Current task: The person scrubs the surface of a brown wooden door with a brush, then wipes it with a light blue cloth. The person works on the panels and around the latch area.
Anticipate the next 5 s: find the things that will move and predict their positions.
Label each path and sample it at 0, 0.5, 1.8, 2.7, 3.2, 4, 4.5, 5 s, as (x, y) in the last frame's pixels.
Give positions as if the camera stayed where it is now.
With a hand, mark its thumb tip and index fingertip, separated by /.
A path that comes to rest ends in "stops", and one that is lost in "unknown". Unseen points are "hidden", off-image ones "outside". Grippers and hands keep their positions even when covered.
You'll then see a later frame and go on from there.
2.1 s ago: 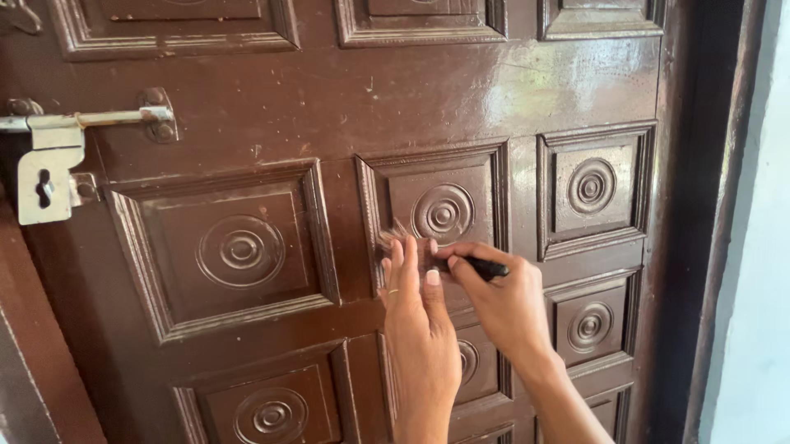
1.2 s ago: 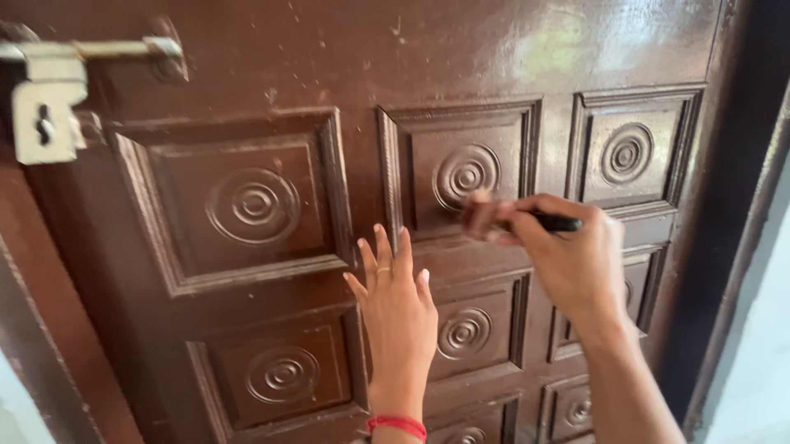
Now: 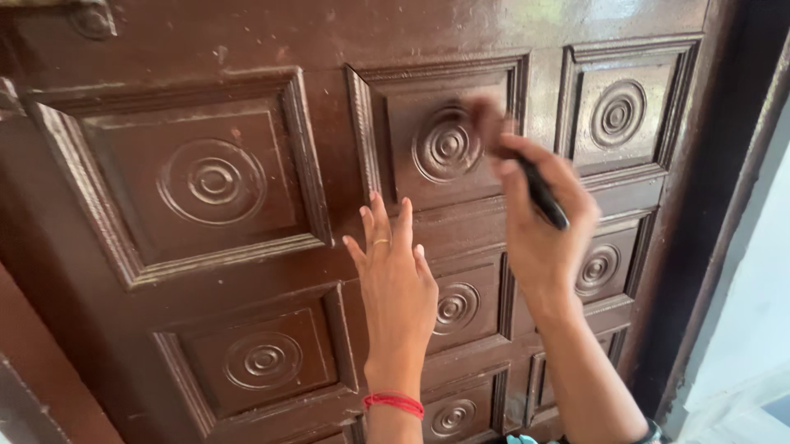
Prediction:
paintbrush with black handle: (516, 160) (539, 158) (538, 168) (480, 183) (542, 154) (486, 173) (530, 157) (499, 186)
left hand: (415, 246)/(403, 201) (421, 245)/(403, 195) (415, 222)/(401, 169) (407, 208)/(387, 154) (436, 215)/(421, 161) (416, 219)/(400, 168) (418, 219)/(401, 168) (422, 220)/(407, 167)
right hand: (509, 161)/(510, 138) (535, 150)/(525, 137) (542, 170)/(531, 160) (487, 189)/(475, 180) (531, 157)/(532, 134) (485, 171)/(472, 161) (535, 160)/(528, 147) (508, 191)/(496, 181)

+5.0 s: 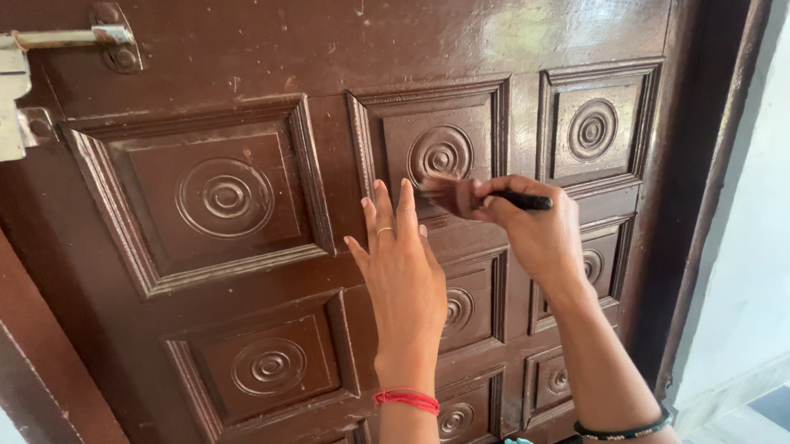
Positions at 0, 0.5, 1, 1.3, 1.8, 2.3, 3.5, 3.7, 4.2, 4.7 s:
paintbrush with black handle: (485, 197) (512, 181) (481, 173) (504, 199) (482, 180) (524, 170) (472, 184) (472, 197) (475, 182) (486, 172)
left hand: (418, 229)/(404, 183) (414, 228)/(401, 186) (403, 227)/(388, 178) (401, 226)/(385, 178) (407, 230)/(395, 183) (409, 230)/(397, 183) (406, 231)/(397, 181) (407, 231)/(398, 181) (417, 229)/(410, 179) (417, 232)/(407, 179)
right hand: (493, 202)/(482, 193) (505, 183)/(497, 170) (474, 178)/(472, 167) (504, 197)/(494, 195) (480, 180)/(471, 170) (519, 168)/(512, 155) (473, 185)/(460, 174) (474, 199)/(462, 192) (477, 180)/(461, 174) (494, 168)/(479, 159)

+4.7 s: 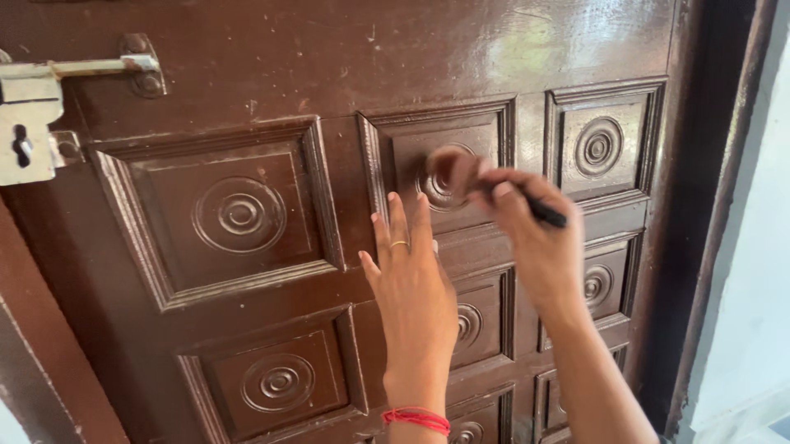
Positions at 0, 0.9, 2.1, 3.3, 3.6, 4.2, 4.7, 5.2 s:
paintbrush with black handle: (496, 190) (497, 216) (499, 204) (512, 183) (480, 209) (484, 202) (486, 183) (464, 240)
left hand: (429, 248)/(419, 197) (424, 250)/(417, 199) (429, 262)/(426, 209) (419, 258)/(417, 201) (421, 255)/(417, 201) (426, 251)/(420, 205) (417, 250)/(407, 201) (407, 261)/(396, 211)
right hand: (504, 187)/(489, 177) (506, 210)/(489, 206) (503, 195)/(483, 192) (516, 176)/(497, 166) (484, 202)/(465, 202) (486, 200)/(466, 194) (497, 181)/(477, 170) (466, 235)/(453, 229)

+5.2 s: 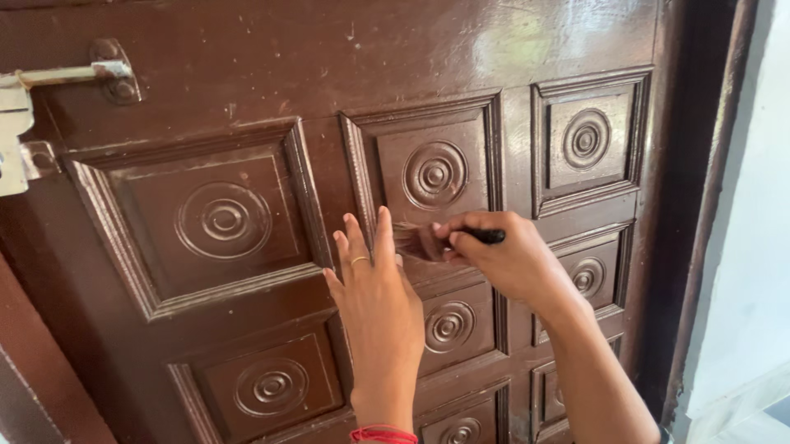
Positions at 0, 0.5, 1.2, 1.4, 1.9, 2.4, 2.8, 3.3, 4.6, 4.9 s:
paintbrush with black handle: (449, 239) (528, 171) (487, 140) (367, 166) (357, 278) (335, 279) (294, 202) (20, 48) outside (234, 95)
left hand: (392, 262)/(379, 212) (442, 246)/(434, 194) (364, 269)/(365, 192) (278, 251)/(272, 164) (251, 237)/(251, 158) (228, 217)/(233, 137) (212, 202)/(218, 125) outside outside (39, 188)/(35, 106)
right hand: (450, 235)/(438, 229) (531, 168)/(516, 156) (484, 138)/(473, 126) (374, 168)/(360, 157) (361, 284)/(358, 277) (335, 296)/(331, 277) (299, 227)/(292, 211) (33, 65)/(8, 37) outside (236, 94)/(265, 103)

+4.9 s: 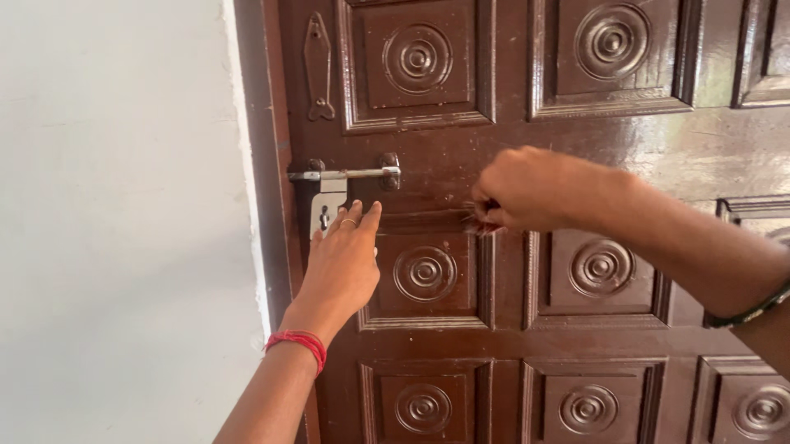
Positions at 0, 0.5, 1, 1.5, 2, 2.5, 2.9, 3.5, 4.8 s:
paintbrush with black handle: (486, 212) (354, 217) (404, 339) (378, 326) (353, 294) (476, 267) (499, 365) (434, 341) (455, 342)
left hand: (366, 248)/(373, 203) (315, 250)/(325, 199) (324, 301)/(340, 244) (298, 299)/(311, 257) (301, 301)/(305, 246) (380, 292)/(383, 247) (466, 372)/(489, 340) (442, 338)/(439, 332) (466, 333)/(466, 330)
right hand: (490, 213)/(503, 218) (354, 226)/(350, 219) (401, 346)/(398, 342) (386, 326)/(384, 324) (363, 310)/(360, 298) (476, 293)/(471, 281) (502, 384)/(496, 365) (487, 386)/(479, 336) (542, 336)/(532, 320)

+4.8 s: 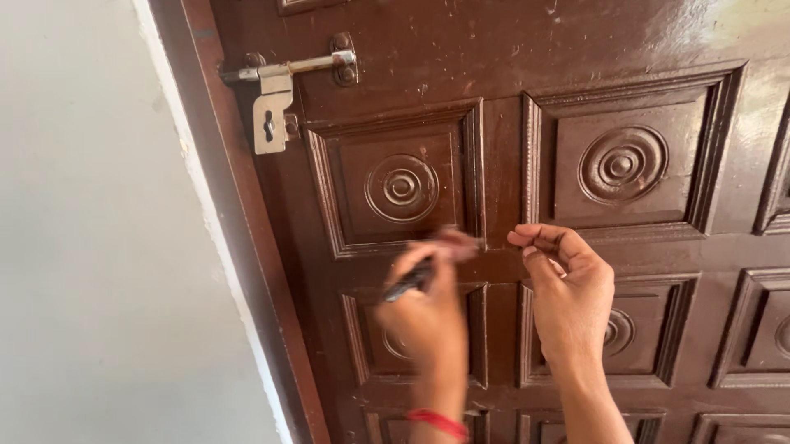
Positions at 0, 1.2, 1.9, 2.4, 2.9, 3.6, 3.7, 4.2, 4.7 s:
paintbrush with black handle: (428, 264) (378, 265) (484, 259) (499, 241) (540, 217) (537, 299) (546, 264) (531, 261) (491, 284)
left hand: (441, 253)/(442, 249) (397, 250)/(394, 245) (483, 264)/(497, 215) (506, 242)/(521, 196) (457, 278)/(458, 216) (459, 282)/(460, 223) (459, 285)/(459, 222) (436, 296)/(430, 241) (393, 258)/(395, 219)
right hand: (532, 250)/(521, 232) (582, 235)/(570, 213) (513, 245)/(481, 259) (538, 275)/(531, 243) (553, 236)/(565, 223) (538, 303)/(517, 282) (549, 282)/(534, 243) (529, 276)/(525, 248) (483, 296)/(484, 270)

